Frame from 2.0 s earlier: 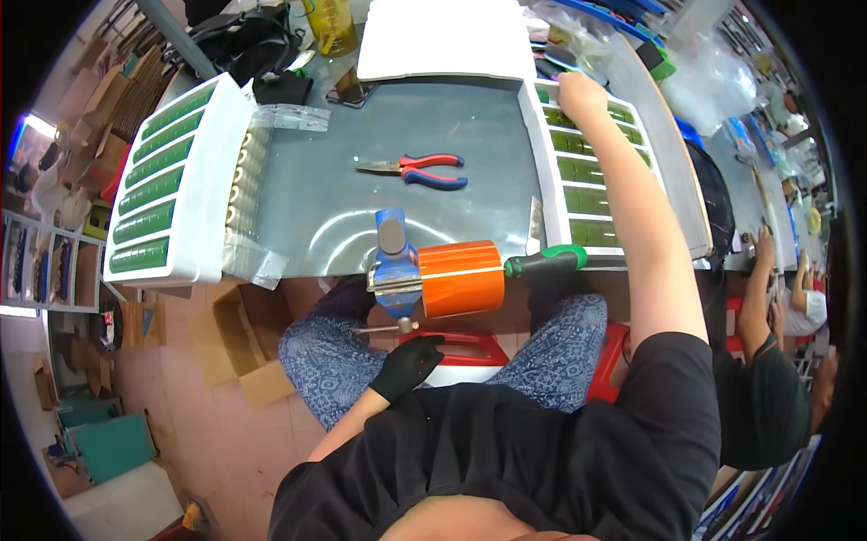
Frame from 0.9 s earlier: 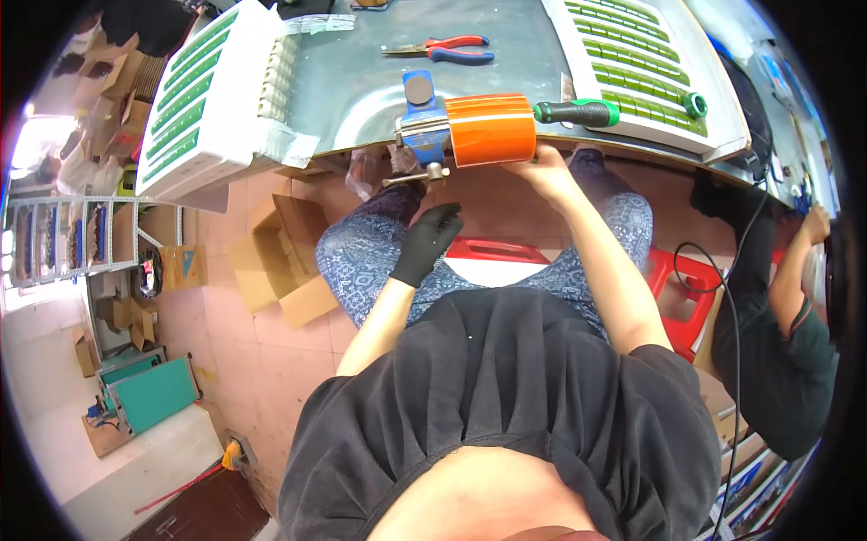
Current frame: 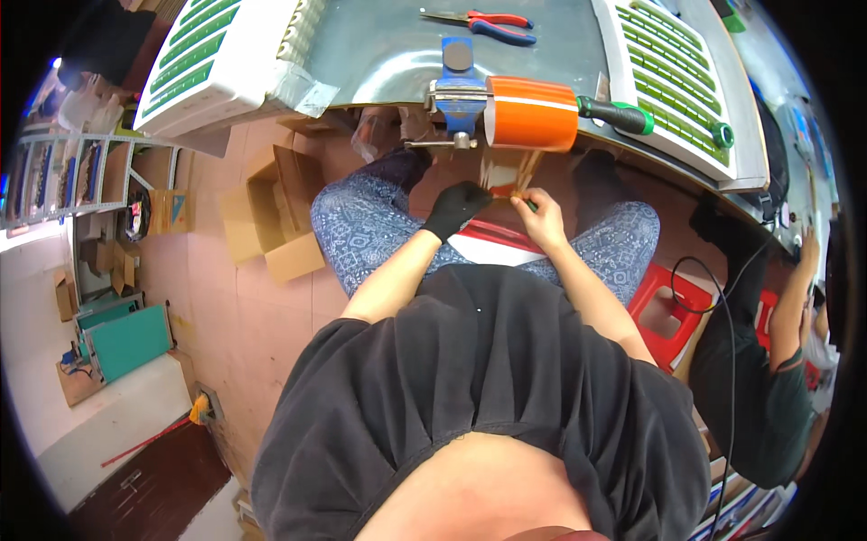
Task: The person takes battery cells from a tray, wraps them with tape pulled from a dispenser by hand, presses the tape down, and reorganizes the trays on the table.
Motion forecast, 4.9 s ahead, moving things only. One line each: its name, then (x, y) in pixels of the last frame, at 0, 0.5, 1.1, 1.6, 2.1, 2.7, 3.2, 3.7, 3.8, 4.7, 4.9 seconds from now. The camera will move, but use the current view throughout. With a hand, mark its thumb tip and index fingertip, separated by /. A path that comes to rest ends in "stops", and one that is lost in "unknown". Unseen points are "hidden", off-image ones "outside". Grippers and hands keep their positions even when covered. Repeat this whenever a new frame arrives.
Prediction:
green cylindrical cell: (526, 203) (527, 207) (493, 201) (493, 202) (493, 208) (493, 208) (495, 202) (500, 204) (498, 203) (505, 196) (506, 195)
left hand: (484, 201)/(480, 194) (493, 207)/(493, 183) (497, 218)/(489, 198) (498, 217)/(493, 206) (494, 228)/(491, 209) (494, 223)/(489, 209) (498, 216)/(497, 211) (498, 194)/(501, 189) (499, 204)/(498, 197) (504, 210)/(500, 193) (505, 208)/(500, 185)
right hand: (513, 200)/(518, 197) (516, 203)/(515, 204) (507, 190)/(494, 188) (508, 195)/(491, 195) (508, 198)/(488, 204) (499, 222)/(494, 207) (498, 219)/(496, 209) (503, 216)/(504, 200) (503, 215)/(501, 203) (511, 214)/(509, 198) (511, 217)/(509, 202)

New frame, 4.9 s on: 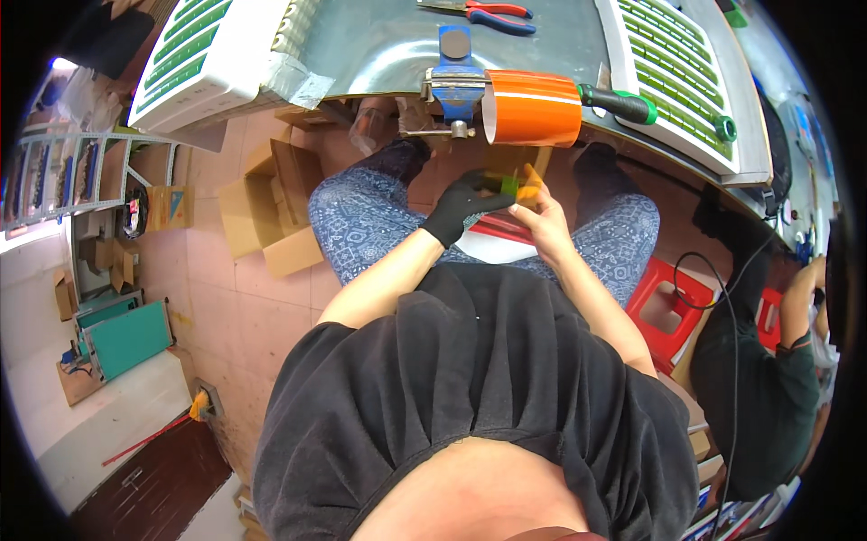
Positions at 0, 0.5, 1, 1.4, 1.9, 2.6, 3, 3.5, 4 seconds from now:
green cylindrical cell: (507, 187) (520, 196) (497, 194) (496, 200) (511, 197) (509, 197) (502, 195) (506, 199) (487, 206)
thin metal blade: (604, 77) (604, 77) (594, 106) (584, 132) (570, 219) (508, 196) (500, 184) (511, 190) (616, 142)
left hand: (506, 200)/(501, 176) (508, 186)/(515, 180) (491, 208)/(495, 194) (488, 205)/(491, 205) (509, 213)/(513, 200) (512, 206)/(517, 202) (506, 197)/(512, 199) (511, 201)/(515, 204) (492, 219)/(491, 207)
right hand: (512, 209)/(510, 194) (522, 209)/(525, 196) (567, 124)/(578, 119) (595, 160)/(608, 142) (584, 237)/(586, 229) (539, 213)/(533, 205) (534, 200)/(526, 190) (544, 201)/(541, 197) (622, 169)/(623, 156)

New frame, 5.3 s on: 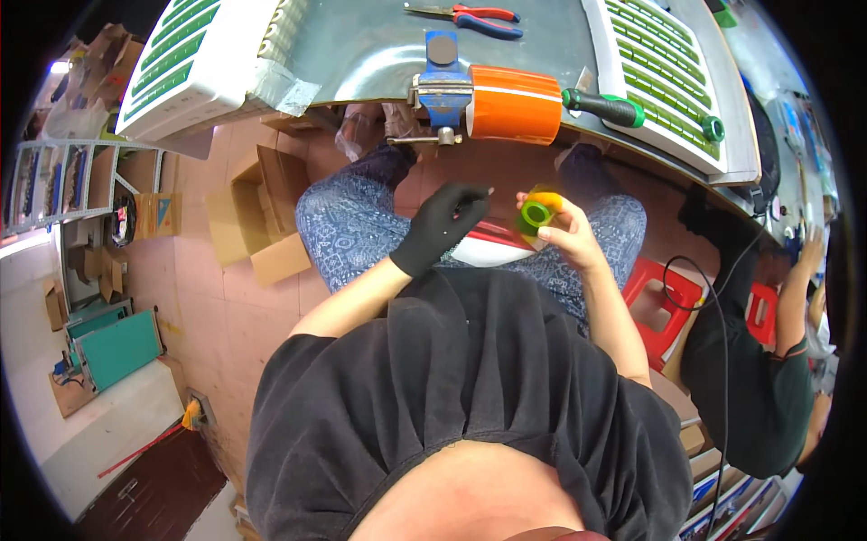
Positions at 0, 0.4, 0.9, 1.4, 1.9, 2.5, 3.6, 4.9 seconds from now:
green cylindrical cell: (536, 214) (531, 239) (523, 222) (521, 213) (523, 208) (525, 221) (520, 234) (509, 241)
left hand: (485, 217)/(486, 194) (505, 238)/(514, 226) (510, 226)/(512, 216) (509, 215)/(507, 203) (509, 206)/(507, 196) (511, 214)/(511, 206) (503, 233)/(503, 215) (498, 260)/(496, 246)
right hand: (541, 232)/(530, 196) (545, 254)/(521, 226) (528, 241)/(516, 213) (513, 230)/(520, 203) (512, 221)/(531, 195) (536, 232)/(523, 206) (530, 248)/(518, 220) (509, 243)/(502, 228)

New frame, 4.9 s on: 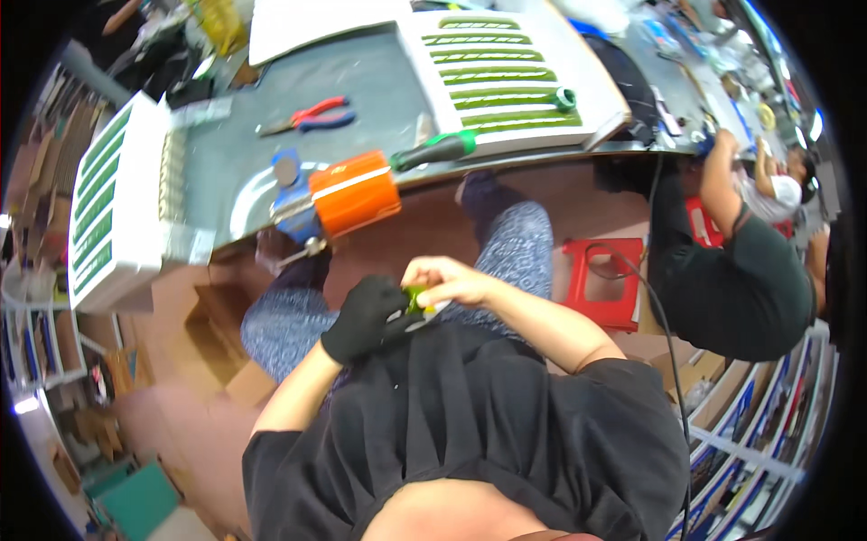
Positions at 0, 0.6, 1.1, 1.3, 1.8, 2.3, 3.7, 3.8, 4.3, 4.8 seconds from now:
green cylindrical cell: (417, 299) (429, 259) (435, 247) (420, 253) (427, 245) (431, 258) (421, 256) stops
left hand: (415, 319)/(407, 308) (444, 278)/(447, 256) (426, 286)/(408, 256) (434, 285)/(413, 256) (417, 270)/(408, 254) (418, 280)/(421, 261) (416, 266)/(408, 256) (420, 266)/(409, 255) (417, 262)/(410, 257) (414, 260)/(409, 254)
right hand: (418, 301)/(407, 290) (440, 282)/(405, 229) (438, 276)/(414, 228) (424, 275)/(407, 234) (429, 270)/(414, 228) (437, 285)/(413, 244) (417, 276)/(410, 235) (419, 276)/(411, 237) (433, 246)/(408, 245) (428, 256)/(417, 240)

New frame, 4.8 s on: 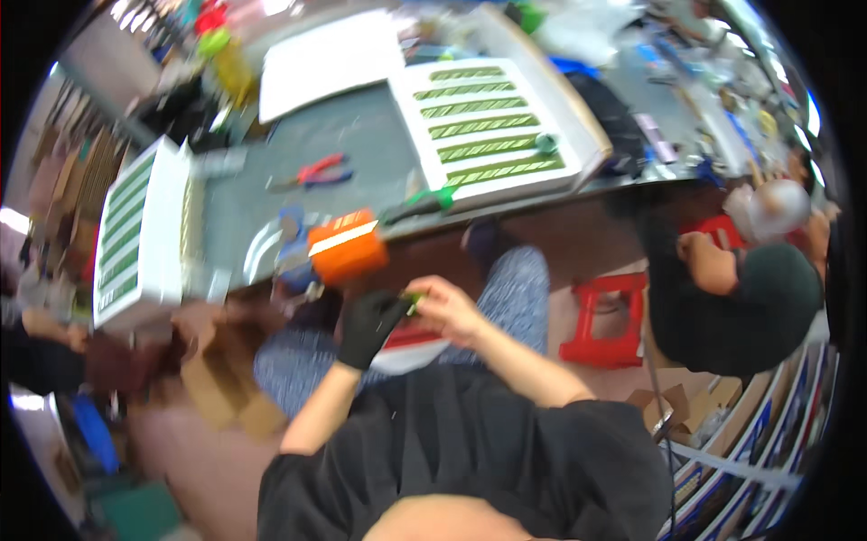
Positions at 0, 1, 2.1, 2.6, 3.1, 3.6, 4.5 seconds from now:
green cylindrical cell: (410, 302) (420, 305) (427, 305) (399, 309) (403, 303) (395, 313) (402, 312)
left hand: (405, 307)/(401, 301) (416, 332)/(412, 315) (417, 308)/(411, 284) (396, 313)/(400, 293) (395, 308)/(404, 294) (391, 318)/(397, 313) (416, 321)/(416, 305)
right hand: (419, 303)/(410, 289) (427, 314)/(419, 289) (435, 308)/(421, 287) (408, 322)/(400, 296) (415, 298)/(401, 284) (413, 310)/(398, 298) (407, 301)/(392, 308)

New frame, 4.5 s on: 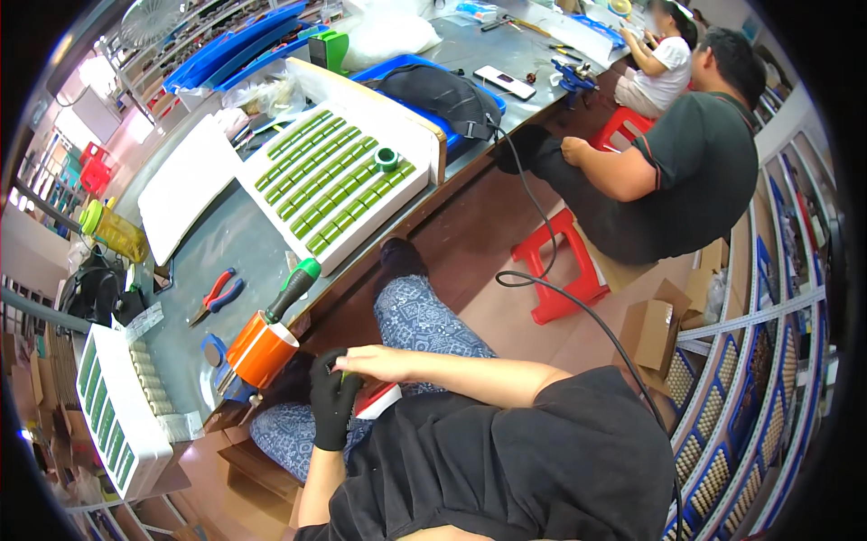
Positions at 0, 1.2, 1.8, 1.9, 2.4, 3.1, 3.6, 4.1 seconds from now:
green cylindrical cell: (344, 375) (372, 378) (374, 369) (383, 371) (385, 345) (271, 152) hidden hidden
left hand: (358, 377)/(351, 363) (383, 394)/(369, 379) (389, 383)/(373, 372) (394, 384)/(377, 373) (401, 379)/(389, 358) (342, 420)/(337, 413) stops
right hand: (342, 363)/(337, 374) (360, 362)/(351, 372) (364, 353)/(358, 370) (369, 347)/(363, 373) (388, 335)/(376, 331) (268, 162)/(273, 149) (264, 160)/(267, 161) (271, 152)/(272, 152)

